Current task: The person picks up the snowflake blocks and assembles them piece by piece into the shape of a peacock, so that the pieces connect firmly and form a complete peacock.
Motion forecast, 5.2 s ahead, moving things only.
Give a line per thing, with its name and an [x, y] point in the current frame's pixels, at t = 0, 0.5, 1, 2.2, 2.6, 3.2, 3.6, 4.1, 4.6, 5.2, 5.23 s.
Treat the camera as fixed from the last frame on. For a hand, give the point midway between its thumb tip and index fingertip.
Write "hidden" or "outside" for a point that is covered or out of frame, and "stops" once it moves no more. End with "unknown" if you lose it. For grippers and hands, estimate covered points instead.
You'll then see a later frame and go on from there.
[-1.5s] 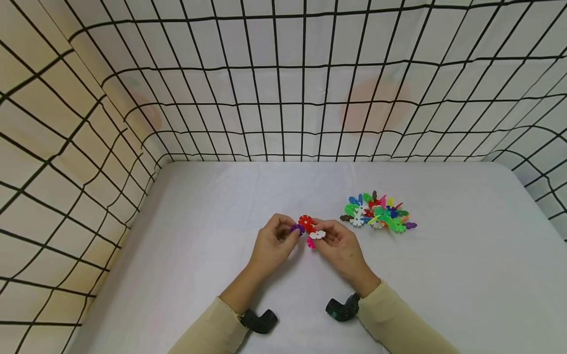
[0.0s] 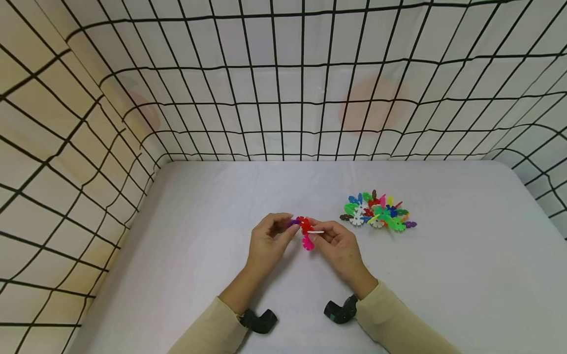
small red, pink and white snowflake block assembly: [307, 229] [306, 232] [294, 223] [292, 227] [292, 227] [293, 223] [296, 227] [300, 230] [298, 230] [293, 239] [291, 241]
purple snowflake disc: [295, 222] [297, 227] [292, 210] [299, 219] [299, 219] [303, 212] [309, 219] [312, 222] [310, 221] hidden hidden
large multicolored snowflake block assembly: [377, 211] [377, 211] [377, 211] [370, 209] [369, 210] [349, 207] [339, 220] [333, 224] [331, 225] [316, 226] [313, 227]
left hand: [300, 222] [303, 224] [289, 218] [291, 221] [291, 220] [293, 215] [298, 219] [302, 222] [302, 222] [296, 216] [296, 216]
right hand: [315, 232] [314, 228] [331, 214] [380, 207] [384, 209] [364, 203] [353, 213] [347, 218] [341, 218] [328, 218] [327, 219]

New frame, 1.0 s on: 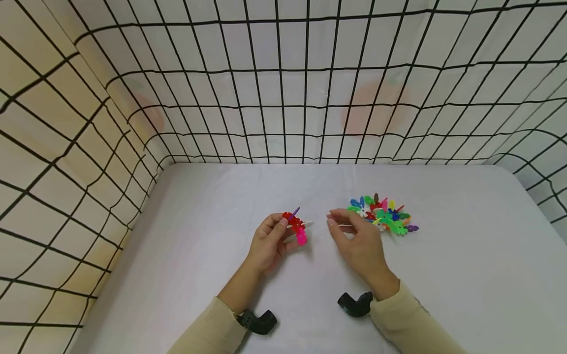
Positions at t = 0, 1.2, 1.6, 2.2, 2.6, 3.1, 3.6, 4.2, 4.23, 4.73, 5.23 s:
small red, pink and white snowflake block assembly: [297, 225] [295, 229] [295, 229] [296, 226] [298, 230] [302, 232] [300, 232] [296, 241] [293, 243] hidden hidden
purple snowflake disc: [295, 212] [302, 221] [302, 221] [305, 215] [311, 222] [314, 224] [313, 223] hidden hidden hidden hidden
large multicolored snowflake block assembly: [380, 214] [372, 212] [371, 213] [351, 210] [341, 223] [336, 226] [334, 228] [318, 228] [316, 229] [305, 232] [305, 249]
left hand: [291, 220] [293, 223] [293, 222] [296, 218] [300, 221] [305, 224] [305, 224] [299, 218] [298, 219] [298, 222] [303, 232]
right hand: [334, 217] [382, 211] [387, 212] [366, 206] [356, 216] [349, 220] [344, 221] [331, 221] [329, 221] [328, 222] [324, 231]

